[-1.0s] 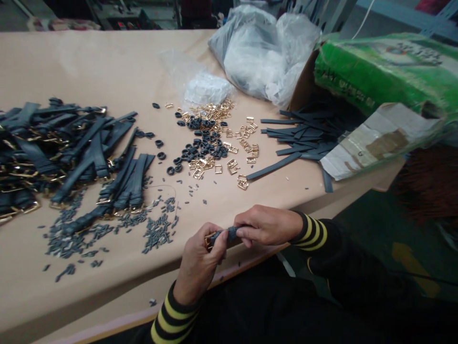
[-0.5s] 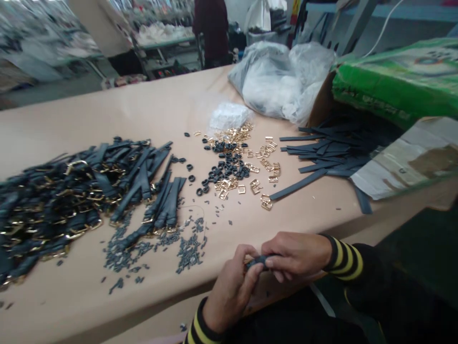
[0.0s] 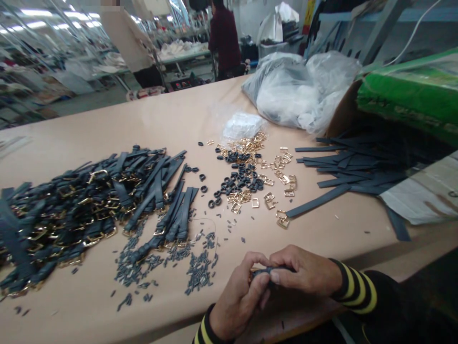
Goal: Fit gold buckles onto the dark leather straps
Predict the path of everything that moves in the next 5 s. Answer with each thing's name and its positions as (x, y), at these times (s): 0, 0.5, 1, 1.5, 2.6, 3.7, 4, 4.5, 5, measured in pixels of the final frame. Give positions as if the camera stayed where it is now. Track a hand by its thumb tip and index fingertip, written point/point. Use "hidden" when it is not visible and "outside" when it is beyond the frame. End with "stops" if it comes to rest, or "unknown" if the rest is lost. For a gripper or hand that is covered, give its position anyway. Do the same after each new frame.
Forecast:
dark leather strap with gold buckle: (269, 271) (263, 284) (198, 216) (155, 172) stops
dark leather strap: (318, 201) (318, 201) (318, 201) (306, 213) (296, 237) (298, 284) (303, 296) (293, 278) (288, 258)
left hand: (268, 274)/(270, 270) (273, 296)/(261, 279) unknown
right hand: (271, 280)/(284, 287) (271, 295)/(284, 294) (298, 202)/(295, 189) (293, 218)/(285, 218) (292, 241)/(294, 241) (279, 270)/(278, 270) (275, 277)/(275, 275) (267, 259)/(270, 257) (266, 238)/(269, 249)

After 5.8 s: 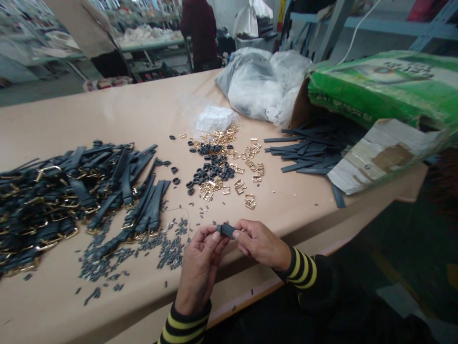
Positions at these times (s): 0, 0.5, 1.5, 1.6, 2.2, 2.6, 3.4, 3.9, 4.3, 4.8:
dark leather strap: (247, 245) (249, 248) (239, 224) (240, 220) (254, 216) (260, 231) (248, 234) (249, 243) (248, 236) (247, 235)
small dark keeper loop: (220, 228) (229, 235) (235, 221) hidden hidden hidden hidden hidden hidden hidden
gold buckle: hidden hidden hidden hidden (221, 205) (241, 232) (228, 232) (227, 237) (239, 239) (237, 238)
left hand: (220, 234)/(216, 230) (225, 233)/(226, 229) unknown
right hand: (234, 234)/(235, 242) (235, 238)/(236, 248) (234, 222)/(234, 225) (236, 219)/(236, 224) (237, 210)/(239, 211) (244, 227)/(245, 229) (242, 231)/(241, 234) (248, 243)/(241, 245) (242, 241)/(238, 240) (243, 239)/(239, 240)

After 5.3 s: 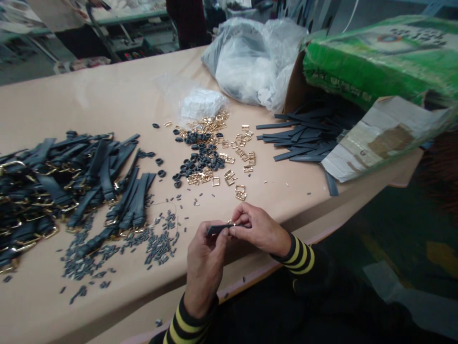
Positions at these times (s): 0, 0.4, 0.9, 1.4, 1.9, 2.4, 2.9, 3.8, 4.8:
dark leather strap: (233, 226) (238, 225) (235, 235) (220, 229) (197, 225) (203, 216) (212, 217) (220, 211) (229, 237)
gold buckle: (232, 224) (232, 223) (222, 239) (204, 230) (181, 228) (177, 231) hidden hidden (207, 244)
small dark keeper loop: hidden hidden hidden (175, 185) (175, 185) (172, 185) (208, 218) (209, 230) (229, 237)
left hand: (227, 229)/(226, 228) (213, 232)/(228, 234) (223, 243)/(219, 250) (207, 230)/(201, 234) (184, 225)/(188, 234) (180, 224)/(184, 233) (197, 228)/(199, 236) (202, 228)/(209, 234) (218, 236)/(216, 245)
right hand: (230, 233)/(234, 223) (231, 230)/(234, 222) (230, 245)/(230, 240) (216, 237)/(221, 234) (183, 218)/(188, 218) (174, 184)/(174, 184) (205, 223)/(210, 217) (212, 231)/(209, 228) (238, 241)/(241, 251)

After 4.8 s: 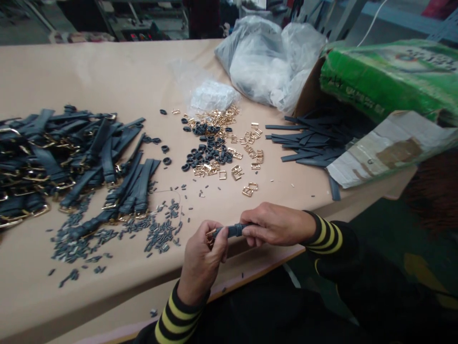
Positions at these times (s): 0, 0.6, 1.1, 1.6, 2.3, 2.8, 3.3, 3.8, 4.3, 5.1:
dark leather strap: (238, 229) (237, 233) (238, 231) (238, 233) (220, 226) (177, 205) (122, 179) stops
dark leather strap: (300, 157) (300, 157) (300, 157) (300, 157) (300, 157) (299, 153) (236, 202) (245, 237) (259, 224) (243, 232)
gold buckle: (211, 236) (212, 236) (210, 238) (216, 235) (204, 232) (163, 219) (110, 202) stops
left hand: (226, 228)/(223, 236) (228, 231)/(222, 240) (227, 231)/(224, 231) (222, 230)/(226, 234) (213, 219)/(211, 219) unknown
right hand: (247, 234)/(249, 244) (240, 236)/(245, 241) (239, 233)/(241, 236) (233, 234)/(237, 242) (223, 224)/(227, 224) (295, 157)/(291, 155) (243, 198)/(240, 197) (239, 233)/(238, 232) (260, 192)/(261, 193) (231, 228)/(233, 228)

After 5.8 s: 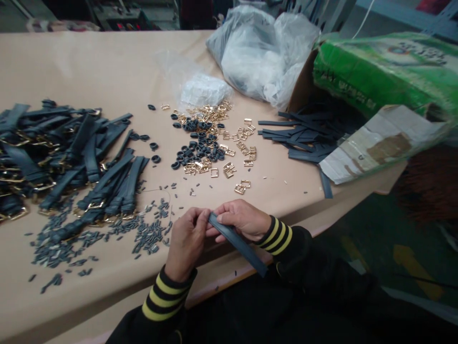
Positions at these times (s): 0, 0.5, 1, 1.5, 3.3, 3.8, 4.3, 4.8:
dark leather strap: (238, 244) (234, 224) (237, 212) (241, 212) (238, 219) (251, 194) (254, 193) (257, 187)
small dark keeper loop: hidden (174, 162) (173, 160) (185, 178) (218, 207) hidden hidden hidden
left hand: (212, 213)/(213, 220) (206, 211)/(202, 212) (176, 165)/(178, 167) (182, 181)/(182, 184) (212, 207)/(214, 216) (218, 173)/(218, 176) (221, 173)/(222, 176) (219, 114)/(219, 111)
right hand: (211, 219)/(212, 220) (216, 219)/(218, 219) (219, 205)/(224, 213) (221, 206)/(222, 215) (218, 213)/(224, 222) (241, 183)/(238, 191) (242, 181)/(237, 192) (247, 181)/(241, 191)

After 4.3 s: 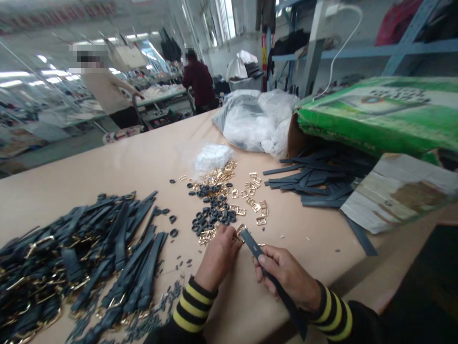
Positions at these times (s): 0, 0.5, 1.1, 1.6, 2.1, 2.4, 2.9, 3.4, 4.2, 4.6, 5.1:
dark leather strap: (272, 277) (273, 268) (274, 271) (264, 274) (247, 297) (250, 294) (254, 335) (253, 330) (251, 327) (241, 323) (247, 317)
gold buckle: hidden hidden (216, 230) (227, 265) (227, 309) (221, 315) (210, 322) (219, 328) (237, 338) (242, 326) (243, 319)
left hand: (236, 239)/(238, 241) (224, 186)/(224, 182) (214, 234)/(214, 235) (223, 263)/(220, 259) (229, 315)/(232, 305) (217, 324)/(219, 314) (210, 320)/(209, 312) (221, 325)/(221, 318) (241, 339)/(238, 327) (224, 322)/(228, 318) (239, 323)/(240, 316)
right hand: (258, 253)/(255, 264) (263, 253)/(259, 263) (264, 254)/(260, 264) (246, 273)/(242, 265) (232, 316)/(240, 316) (242, 287)/(243, 298) (249, 331)/(246, 327) (250, 330)/(247, 327) (243, 343)/outside (243, 331)/(238, 331) (243, 327)/(248, 319)

